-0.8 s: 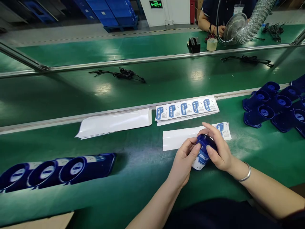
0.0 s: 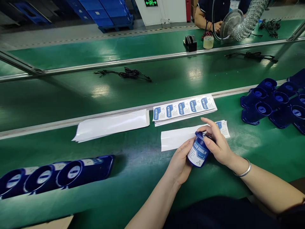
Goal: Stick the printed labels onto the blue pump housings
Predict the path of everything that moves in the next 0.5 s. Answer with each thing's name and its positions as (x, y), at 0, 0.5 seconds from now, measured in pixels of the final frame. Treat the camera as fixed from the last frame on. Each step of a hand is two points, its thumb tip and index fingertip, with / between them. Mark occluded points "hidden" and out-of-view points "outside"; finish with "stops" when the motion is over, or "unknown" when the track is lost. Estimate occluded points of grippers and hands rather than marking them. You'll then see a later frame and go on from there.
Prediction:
left hand: (195, 138)/(200, 136) (208, 151)/(203, 138)

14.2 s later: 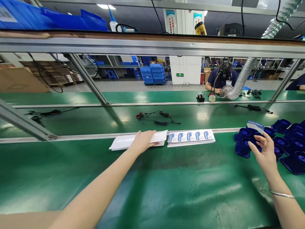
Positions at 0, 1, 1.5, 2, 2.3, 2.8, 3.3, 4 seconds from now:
blue pump housing: hidden (204, 157) (191, 159) (189, 157) (191, 155) (194, 155) (195, 157) (195, 157)
blue and white printed label: (255, 128) (201, 153) (208, 150) (208, 152) (204, 152) (205, 155) stops
left hand: (158, 142)/(158, 132) (198, 145)/(206, 149) (185, 148)/(196, 152) (190, 152)/(193, 151) (194, 152)/(191, 147) (192, 152)/(190, 148) (194, 156)/(191, 149) (193, 157)/(191, 149)
right hand: (248, 144)/(262, 132) (204, 172)/(212, 154) (210, 149)/(214, 148) (206, 153)/(210, 153) (201, 157)/(205, 153) (201, 157)/(206, 157) (201, 157)/(206, 160) (201, 157)/(207, 160)

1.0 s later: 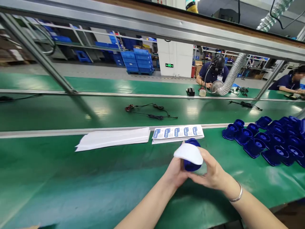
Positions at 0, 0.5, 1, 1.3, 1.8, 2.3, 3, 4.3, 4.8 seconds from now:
blue pump housing: (192, 156) (178, 158) (176, 156) (178, 154) (181, 153) stops
blue and white printed label: (189, 153) (196, 148) (196, 150) (192, 151) (193, 154) stops
left hand: (186, 142)/(194, 147) (171, 146)/(184, 149) (177, 151)/(181, 149) (181, 150)/(179, 145) (180, 150)/(178, 145) (181, 155)/(178, 146) (180, 156)/(178, 147) (185, 157)/(179, 146) (185, 157)/(178, 146)
right hand: (192, 172)/(201, 154) (199, 147)/(203, 145) (194, 152)/(198, 151) (189, 156)/(193, 152) (189, 156)/(194, 155) stops

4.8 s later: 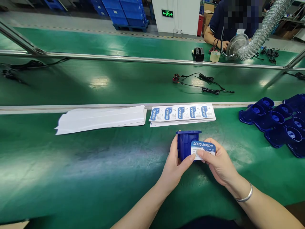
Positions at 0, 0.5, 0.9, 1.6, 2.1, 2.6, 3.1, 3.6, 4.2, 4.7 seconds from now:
blue pump housing: (188, 145) (187, 146) (181, 148) (188, 154) (190, 155) (182, 149) (187, 152) (192, 161) (188, 158) (203, 165)
blue and white printed label: (203, 151) (202, 150) (190, 150) (200, 157) (199, 159) (190, 151) (197, 157) (196, 167) (190, 163) (202, 169)
left hand: (193, 152)/(182, 132) (191, 150)/(181, 132) (178, 141)/(177, 136) (195, 164)/(186, 136) (197, 162)/(183, 135) (184, 154)/(182, 140) (192, 160)/(187, 143) (191, 171)/(190, 149) (182, 158)/(190, 147) (194, 152)/(207, 156)
right hand: (198, 151)/(204, 152) (198, 151)/(202, 150) (194, 163)/(198, 138) (191, 173)/(196, 134) (192, 170)/(196, 135) (213, 148)/(210, 136) (208, 148)/(218, 160) (205, 153)/(214, 167) (206, 142)/(199, 140) (213, 144)/(196, 138)

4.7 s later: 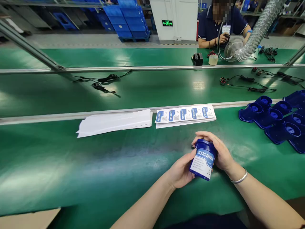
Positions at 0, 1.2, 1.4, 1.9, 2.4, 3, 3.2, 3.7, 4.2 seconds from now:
blue pump housing: (203, 159) (203, 153) (203, 151) (203, 150) (204, 148) (200, 150) (200, 149) (196, 154) (198, 151)
blue and white printed label: (203, 163) (202, 154) (201, 154) (201, 152) (202, 150) (198, 152) (198, 151) (194, 157) (196, 154)
left hand: (195, 147)/(208, 151) (205, 160)/(204, 142) (204, 156)/(204, 140) (207, 159)/(202, 142) (211, 169)/(201, 139) (203, 150)/(200, 141) (208, 159)/(199, 141) (193, 143)/(196, 141) (205, 159)/(200, 139)
right hand: (212, 140)/(197, 135) (209, 134)/(214, 123) (209, 135)/(213, 122) (207, 134)/(210, 123) (209, 130)/(210, 124) (207, 135)/(203, 127) (208, 135)/(203, 127) (204, 148)/(202, 130) (208, 142)/(208, 126)

